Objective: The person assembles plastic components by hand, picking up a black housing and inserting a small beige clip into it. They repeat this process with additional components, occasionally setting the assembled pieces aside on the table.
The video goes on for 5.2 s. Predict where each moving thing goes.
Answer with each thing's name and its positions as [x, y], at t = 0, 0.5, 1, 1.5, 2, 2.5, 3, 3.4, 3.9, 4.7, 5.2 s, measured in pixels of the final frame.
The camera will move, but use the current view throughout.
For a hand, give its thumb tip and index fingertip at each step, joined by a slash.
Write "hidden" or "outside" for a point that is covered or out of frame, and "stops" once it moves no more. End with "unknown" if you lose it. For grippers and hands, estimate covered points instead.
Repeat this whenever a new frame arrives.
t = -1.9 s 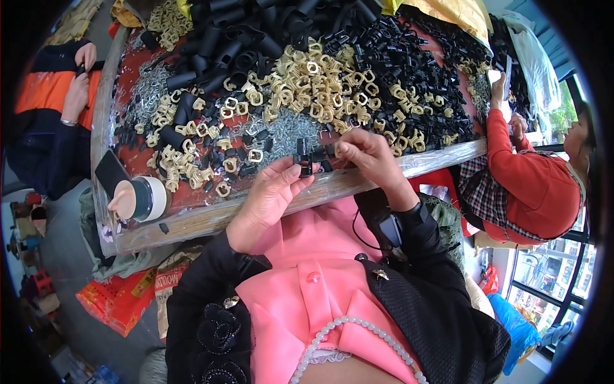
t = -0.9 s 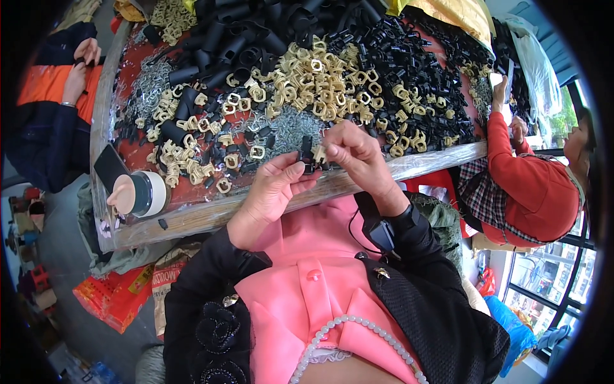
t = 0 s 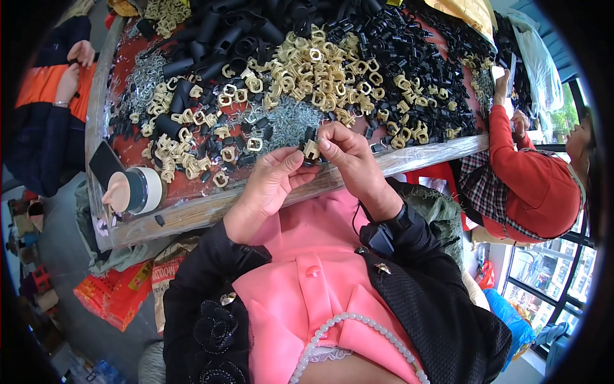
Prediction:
small black plastic housing: [310, 146] [309, 147] [307, 151] [305, 147] [305, 146] [308, 147] [311, 146] [311, 146] [312, 159] [276, 161] [284, 161]
beige plastic clip: [311, 150] [309, 153] [305, 157] [304, 153] [303, 152] [308, 154] [308, 153] [305, 150] [307, 157] [270, 166] [273, 163]
small black plastic button: hidden hidden hidden hidden [356, 134] [351, 134] [315, 153] [312, 150] [314, 161] [270, 162] hidden
black plastic tube with slot: hidden hidden hidden hidden hidden hidden hidden hidden hidden [293, 19] [325, 147]
left hand: [296, 154]/[306, 150] [294, 153]/[305, 150] [296, 156]/[308, 155] [296, 155]/[306, 152] [296, 155]/[305, 151] [300, 155]/[309, 150] [301, 154]/[311, 148] [302, 154]/[311, 148] [302, 158]/[314, 159] [271, 165]/[275, 156] [273, 164]/[277, 155]
right hand: [321, 141]/[321, 147] [317, 144]/[317, 144] [374, 147]/[382, 142] [364, 138]/[370, 133] [361, 141]/[366, 131] [359, 136]/[354, 130] [323, 154]/[320, 143] [311, 162]/[315, 141] [314, 169]/[320, 149] [291, 30]/[293, 7] [339, 161]/[328, 133]

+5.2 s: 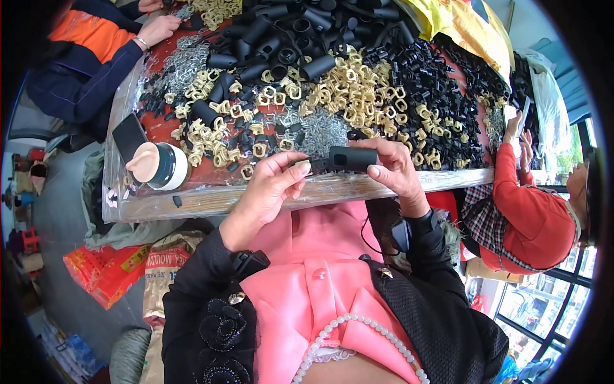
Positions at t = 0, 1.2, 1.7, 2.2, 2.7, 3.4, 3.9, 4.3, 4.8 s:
small black plastic housing: [314, 165] [315, 182] hidden hidden hidden hidden hidden hidden hidden
beige plastic clip: [303, 165] [310, 181] hidden hidden hidden hidden hidden hidden hidden
black plastic tube with slot: [353, 158] [340, 180] [337, 180] [342, 181] [353, 180] hidden hidden hidden hidden
small black plastic housing: hidden hidden hidden hidden hidden hidden hidden [338, 173] [322, 163]
left hand: [304, 165]/[307, 158] [313, 180]/[314, 177] [315, 175]/[317, 171] [323, 169]/[321, 155] [340, 184]/[339, 164] [342, 170]/[342, 157] [336, 171]/[337, 160] [335, 168]/[343, 166] [316, 160]/[325, 157]
right hand: [365, 171]/[355, 147] [361, 187]/[341, 175] [355, 188]/[338, 173] [345, 207]/[345, 153] [339, 206]/[337, 163] [438, 229]/[446, 218] [411, 107]/[415, 103] [353, 181]/[352, 176] [358, 136]/[359, 134]

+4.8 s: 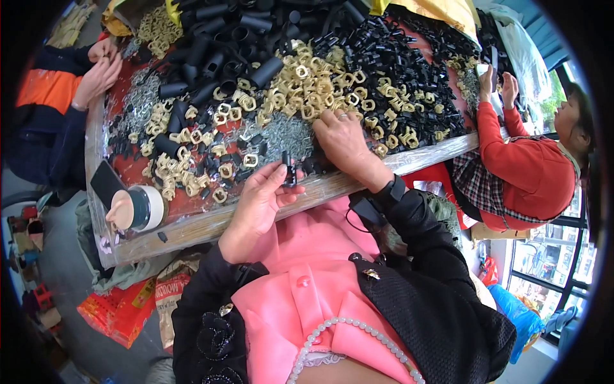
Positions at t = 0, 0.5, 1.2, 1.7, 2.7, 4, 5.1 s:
small black plastic housing: [289, 170] [269, 172] [274, 169] [289, 166] [301, 168] [289, 165] [281, 157]
left hand: [281, 169]/[291, 163] [289, 172]/[285, 164] [290, 166]/[289, 166] [278, 164]/[296, 157] [290, 172]/[302, 167] [281, 170]/[288, 166] [274, 165]/[280, 156]
right hand: [323, 132]/[324, 130] [298, 159]/[295, 152] [301, 170]/[301, 165] [308, 173]/[311, 168] [318, 170]/[318, 162] [325, 141]/[326, 138] [307, 160]/[307, 156]

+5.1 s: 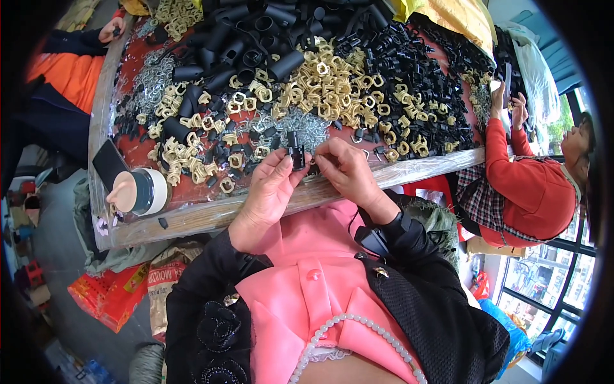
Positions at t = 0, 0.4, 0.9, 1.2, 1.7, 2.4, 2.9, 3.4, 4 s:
small black plastic housing: [296, 152] [302, 157] [309, 164] [311, 167] [310, 165] [317, 161] [309, 158] [318, 166] [315, 163]
beige plastic clip: [391, 155] [391, 155] [391, 155] [391, 155] [371, 158] [334, 165] [324, 160] [318, 174] [315, 169]
left hand: [287, 159]/[294, 150] [290, 165]/[300, 158] [299, 170]/[308, 166] [303, 172]/[312, 166] [303, 175]/[312, 167] [308, 173]/[317, 160] [302, 170]/[309, 156] [307, 175]/[316, 166] [304, 172]/[314, 166]
right hand: [320, 158]/[321, 154] [323, 163]/[324, 161] [322, 179]/[324, 173] [321, 181]/[326, 172] [365, 147]/[372, 134] [337, 160]/[334, 158] [333, 159]/[334, 159] [326, 173]/[328, 172] [359, 139]/[362, 130]

